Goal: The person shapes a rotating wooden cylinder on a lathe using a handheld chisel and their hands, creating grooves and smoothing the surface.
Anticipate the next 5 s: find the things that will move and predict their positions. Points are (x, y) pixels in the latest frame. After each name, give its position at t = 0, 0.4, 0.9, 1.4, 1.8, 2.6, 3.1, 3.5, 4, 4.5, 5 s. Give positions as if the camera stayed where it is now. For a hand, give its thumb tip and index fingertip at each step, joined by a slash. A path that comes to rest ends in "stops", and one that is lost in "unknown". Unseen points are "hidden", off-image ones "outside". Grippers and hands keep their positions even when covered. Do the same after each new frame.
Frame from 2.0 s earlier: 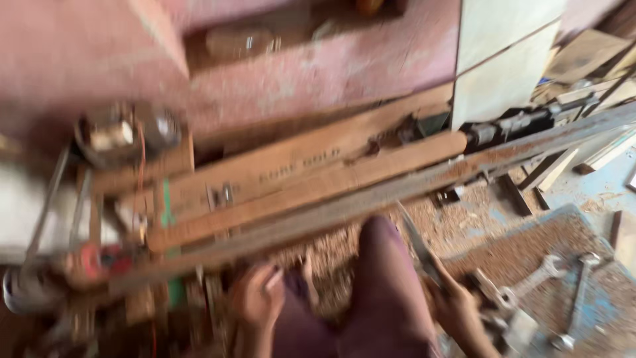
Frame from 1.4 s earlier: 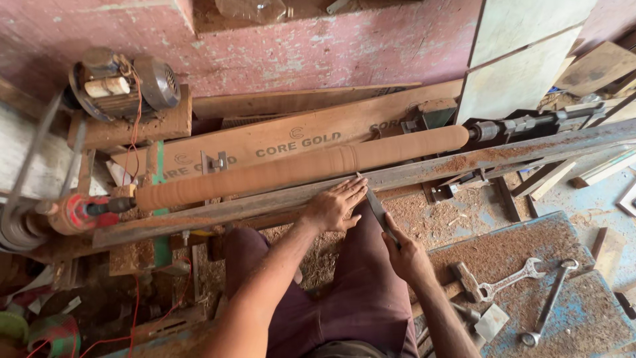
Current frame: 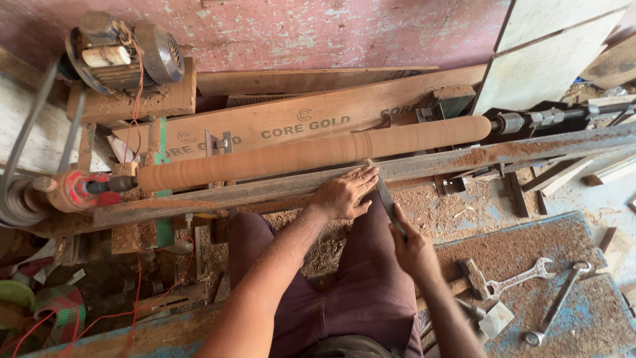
flat metal chisel: (389, 202) (392, 207) (390, 208) (392, 208) (384, 211) (385, 208) (386, 210) (392, 211) (383, 211) (384, 210) (388, 218)
left hand: (370, 202)/(375, 174) (372, 207)/(381, 178) (375, 220)/(393, 185) (376, 220)/(396, 183) (375, 219)/(396, 183) (376, 219)/(398, 182) (376, 221)/(399, 182) (378, 223)/(399, 181) (375, 223)/(398, 182) (377, 223)/(400, 179) (381, 209)/(384, 213)
right hand: (392, 226)/(395, 208) (389, 229)/(398, 205) (393, 231)/(398, 209) (399, 232)/(402, 213) (380, 235)/(390, 214) (381, 235)/(391, 213) (382, 237)/(395, 219) (393, 233)/(402, 214) (383, 240)/(390, 218) (380, 234)/(392, 215) (389, 239)/(394, 221)

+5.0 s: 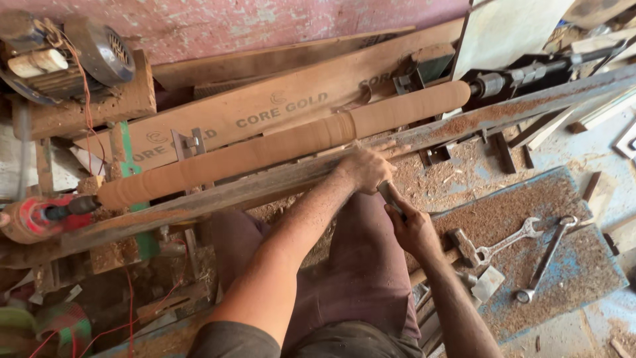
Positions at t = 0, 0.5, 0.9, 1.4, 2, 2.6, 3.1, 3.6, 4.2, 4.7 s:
left hand: (376, 178)/(380, 182) (376, 179)/(370, 183) (372, 182)/(373, 183) (387, 185)/(371, 182) (389, 189)/(370, 183) (390, 194)/(374, 182) (391, 195)/(374, 185) (388, 195)/(369, 187) (397, 197)/(372, 183) (392, 193)/(374, 183)

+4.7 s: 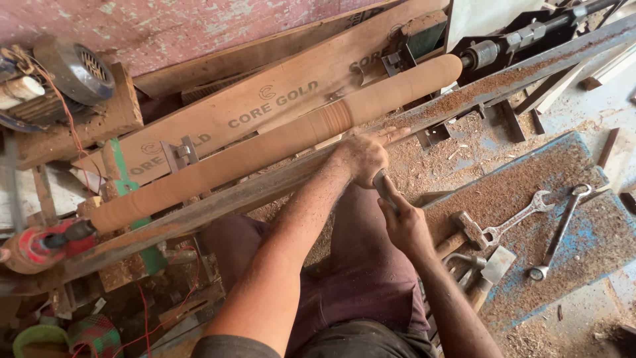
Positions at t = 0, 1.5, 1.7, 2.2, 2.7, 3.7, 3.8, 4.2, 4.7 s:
flat metal chisel: (380, 178) (378, 181) (389, 172) (387, 177) (394, 175) (390, 175) (395, 173) (391, 175) (402, 169)
left hand: (389, 177)/(369, 167) (390, 184)/(366, 168) (399, 176)/(378, 166) (396, 183)/(376, 165) (399, 175)/(380, 167) (393, 172)/(381, 165) (403, 170)/(383, 164) (392, 171)/(379, 164) (411, 174)/(386, 160)
right hand: (381, 202)/(387, 177) (377, 204)/(386, 179) (401, 197)/(401, 178) (388, 205)/(394, 182) (396, 197)/(397, 174) (393, 202)/(399, 179) (402, 194)/(399, 175) (391, 198)/(399, 176) (410, 191)/(412, 175)

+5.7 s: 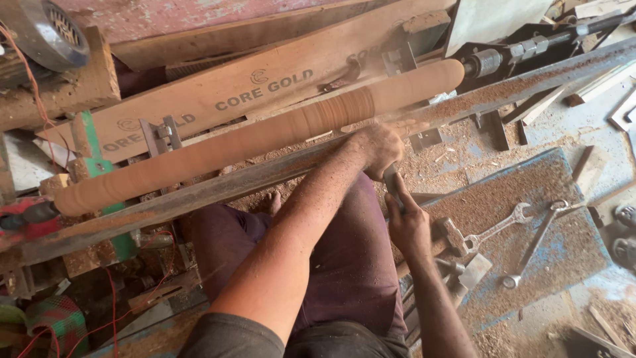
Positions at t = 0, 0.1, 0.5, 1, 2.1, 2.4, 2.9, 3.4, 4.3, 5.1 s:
flat metal chisel: (391, 174) (392, 176) (399, 173) (406, 169) (401, 174) (412, 170) (412, 169) (405, 175) (410, 170) (411, 174)
left hand: (390, 174)/(383, 159) (393, 174)/(377, 161) (397, 181)/(386, 163) (405, 180)/(394, 162) (403, 183)/(394, 162) (410, 178)/(403, 161) (410, 175)/(401, 160) (398, 172)/(397, 160) (416, 191)/(431, 148) (416, 184)/(426, 152)
right hand: (389, 201)/(397, 181) (393, 201)/(395, 183) (404, 197)/(408, 179) (416, 193)/(417, 175) (402, 200)/(410, 181) (418, 194)/(411, 182) (417, 199)/(415, 183) (403, 201)/(408, 186) (413, 203)/(411, 182) (415, 200)/(416, 181)

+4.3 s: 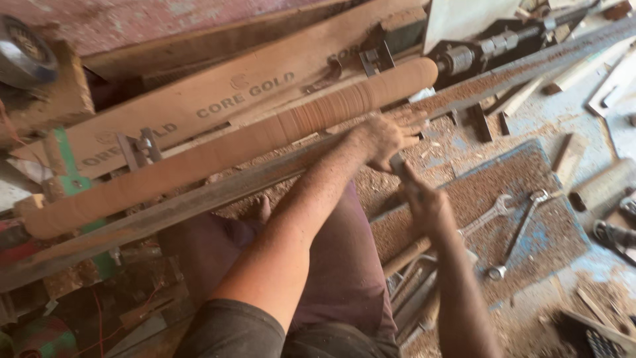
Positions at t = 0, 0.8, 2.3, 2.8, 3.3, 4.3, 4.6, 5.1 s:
flat metal chisel: (397, 163) (399, 167) (408, 159) (382, 171) (356, 203) (347, 168) (344, 175) (341, 177)
left hand: (405, 184)/(417, 139) (405, 177)/(412, 144) (400, 169)/(424, 133) (391, 167)/(394, 162) (350, 218)/(355, 188) (339, 176)/(348, 155) (348, 161)/(339, 163) (349, 160)/(338, 164)
right hand: (403, 195)/(399, 175) (404, 193)/(404, 174) (418, 181)/(417, 163) (377, 191)/(388, 172) (363, 236)/(369, 206) (351, 197)/(356, 173) (348, 200)/(352, 176) (337, 202)/(346, 182)

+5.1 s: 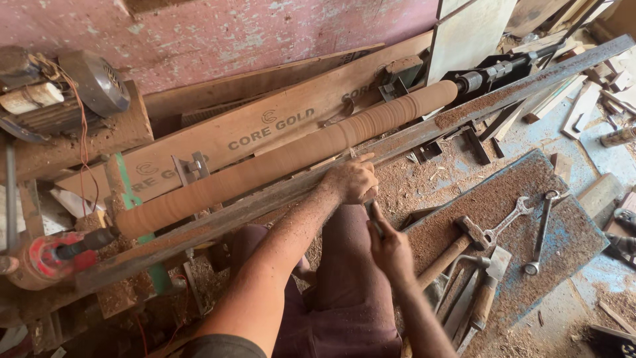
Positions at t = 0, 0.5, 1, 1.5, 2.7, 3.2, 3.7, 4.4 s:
left hand: (376, 186)/(364, 191) (380, 185)/(368, 188) (383, 188)/(374, 185) (377, 186)/(368, 188) (379, 183)/(376, 183) (380, 189)/(365, 192) stops
right hand: (368, 225)/(374, 207) (381, 221)/(382, 202) (388, 217)/(385, 200) (365, 223)/(373, 204) (373, 221)/(377, 201) (376, 223)/(378, 200) (377, 222)/(377, 202) (369, 221)/(373, 200)

